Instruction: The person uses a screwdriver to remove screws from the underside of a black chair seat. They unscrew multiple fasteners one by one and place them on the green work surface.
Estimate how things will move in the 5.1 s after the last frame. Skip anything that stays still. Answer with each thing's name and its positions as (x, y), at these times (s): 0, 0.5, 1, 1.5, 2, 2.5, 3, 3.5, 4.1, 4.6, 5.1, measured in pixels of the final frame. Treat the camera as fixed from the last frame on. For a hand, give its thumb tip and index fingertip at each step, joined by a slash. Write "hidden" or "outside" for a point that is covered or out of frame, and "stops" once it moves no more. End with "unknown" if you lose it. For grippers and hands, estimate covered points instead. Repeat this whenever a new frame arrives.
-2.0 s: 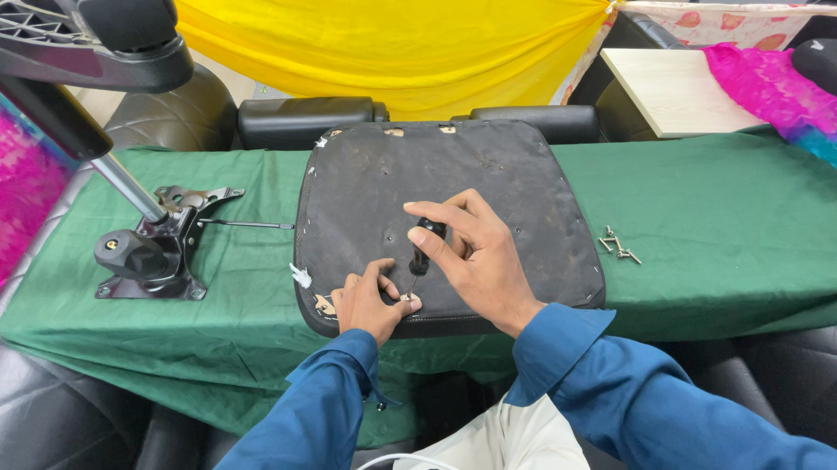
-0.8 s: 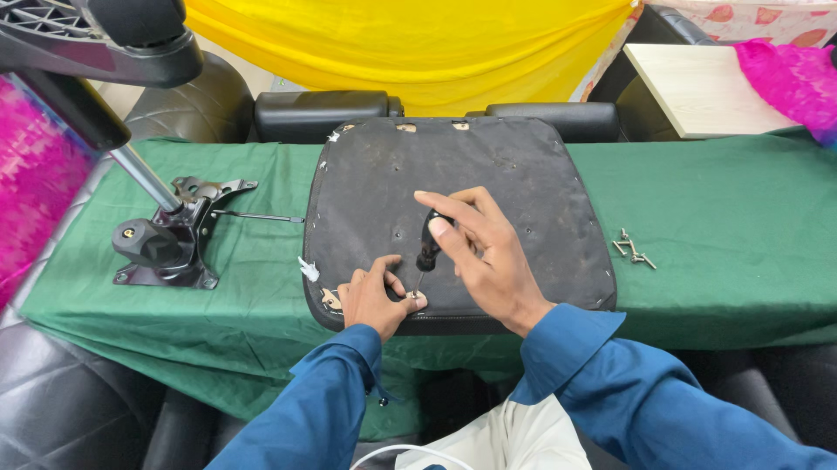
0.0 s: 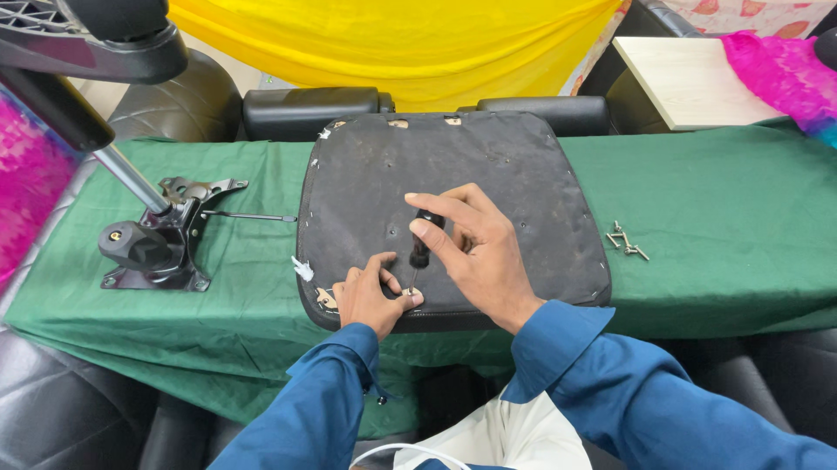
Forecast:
right hand: (420, 228)/(411, 196) (424, 237)/(416, 204) (425, 230)/(416, 196) (425, 233)/(418, 196) (425, 232)/(416, 200) (423, 232)/(415, 205) (425, 236)/(415, 206) (421, 234)/(412, 203) (415, 234)/(406, 202) (425, 233)/(414, 204) (440, 230)/(427, 193)

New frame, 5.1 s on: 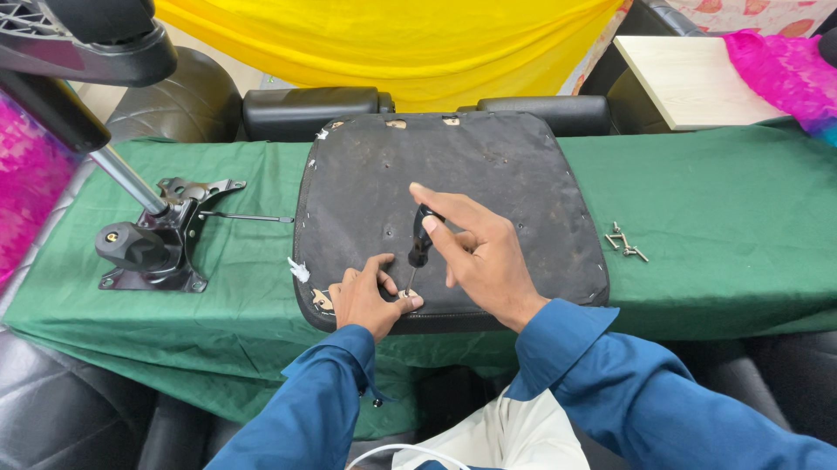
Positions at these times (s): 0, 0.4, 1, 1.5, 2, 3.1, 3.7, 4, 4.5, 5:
black-handled screwdriver: (420, 248) (419, 248) (418, 247) (417, 248) (416, 252) (419, 246) (419, 243) (403, 240) stops
left hand: (418, 304)/(391, 259) (417, 304)/(389, 258) (417, 304)/(389, 258) (419, 301)/(389, 259) (415, 301)/(391, 260) (410, 229)/(413, 216) (428, 215)/(437, 197) (397, 184)/(422, 186) (394, 176)/(419, 194) (379, 168)/(401, 185)
right hand: (431, 228)/(418, 191) (437, 221)/(414, 185) (433, 221)/(417, 183) (437, 225)/(414, 188) (412, 231)/(404, 202) (439, 213)/(419, 183) (446, 220)/(428, 179) (448, 257)/(449, 220) (444, 326)/(422, 289) (442, 332)/(418, 290)

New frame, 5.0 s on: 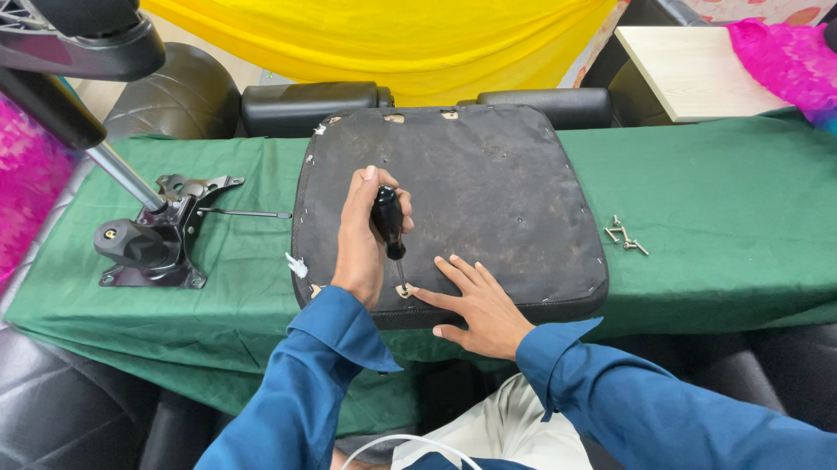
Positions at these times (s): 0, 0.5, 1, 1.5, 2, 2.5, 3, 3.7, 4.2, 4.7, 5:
left hand: (370, 168)/(393, 186) (390, 170)/(409, 197) (402, 171)/(410, 202) (407, 175)/(399, 195) (404, 170)/(417, 196) (413, 176)/(402, 194) (388, 168)/(403, 192) (412, 176)/(402, 205) (418, 183)/(404, 208) (419, 182)/(408, 202) (423, 188)/(417, 203)
right hand: (438, 333)/(413, 291) (437, 334)/(421, 282) stops

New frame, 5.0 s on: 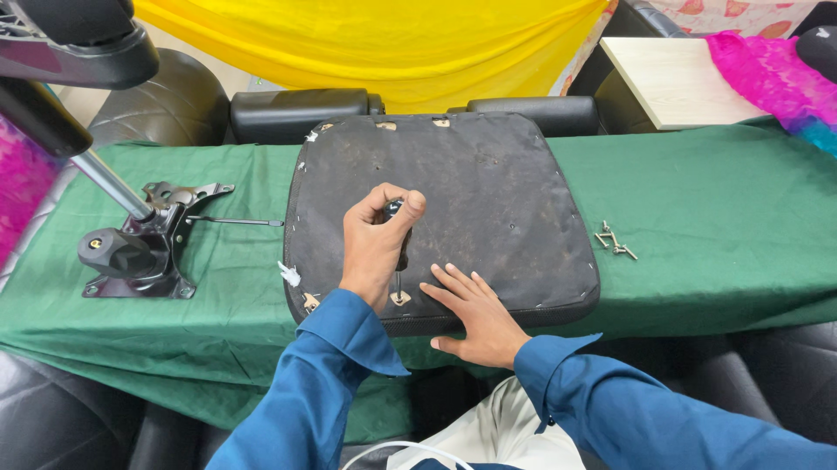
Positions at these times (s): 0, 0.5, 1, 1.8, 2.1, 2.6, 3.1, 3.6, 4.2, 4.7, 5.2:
left hand: (424, 195)/(417, 210) (400, 174)/(418, 209) (408, 177)/(408, 213) (410, 170)/(410, 207) (412, 172)/(412, 212) (403, 173)/(403, 210) (408, 181)/(417, 206) (413, 177)/(403, 210) (415, 177)/(403, 212) (406, 172)/(407, 200) (403, 170)/(412, 198)

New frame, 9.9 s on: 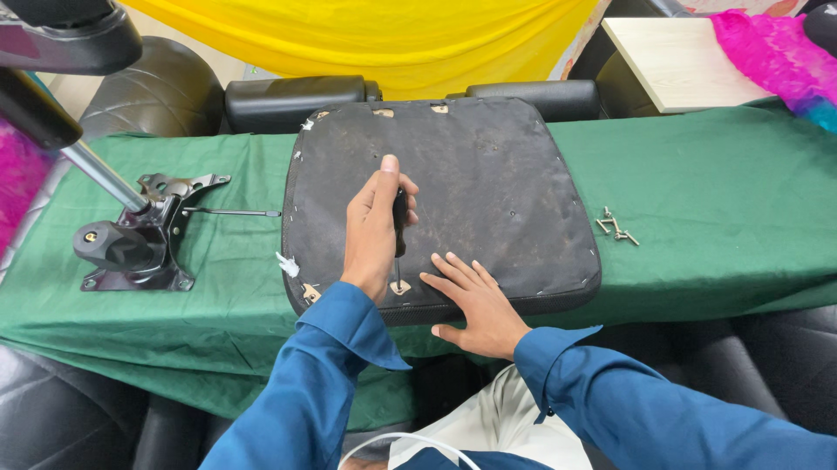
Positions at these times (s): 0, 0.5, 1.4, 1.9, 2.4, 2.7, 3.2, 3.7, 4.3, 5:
left hand: (389, 160)/(413, 194) (390, 159)/(413, 190) (388, 168)/(398, 189) (374, 159)/(396, 180) (391, 158)/(402, 202) (401, 159)/(407, 207) (402, 158)/(402, 197) (389, 155)/(405, 198) (408, 163)/(407, 192) (402, 169)/(409, 204)

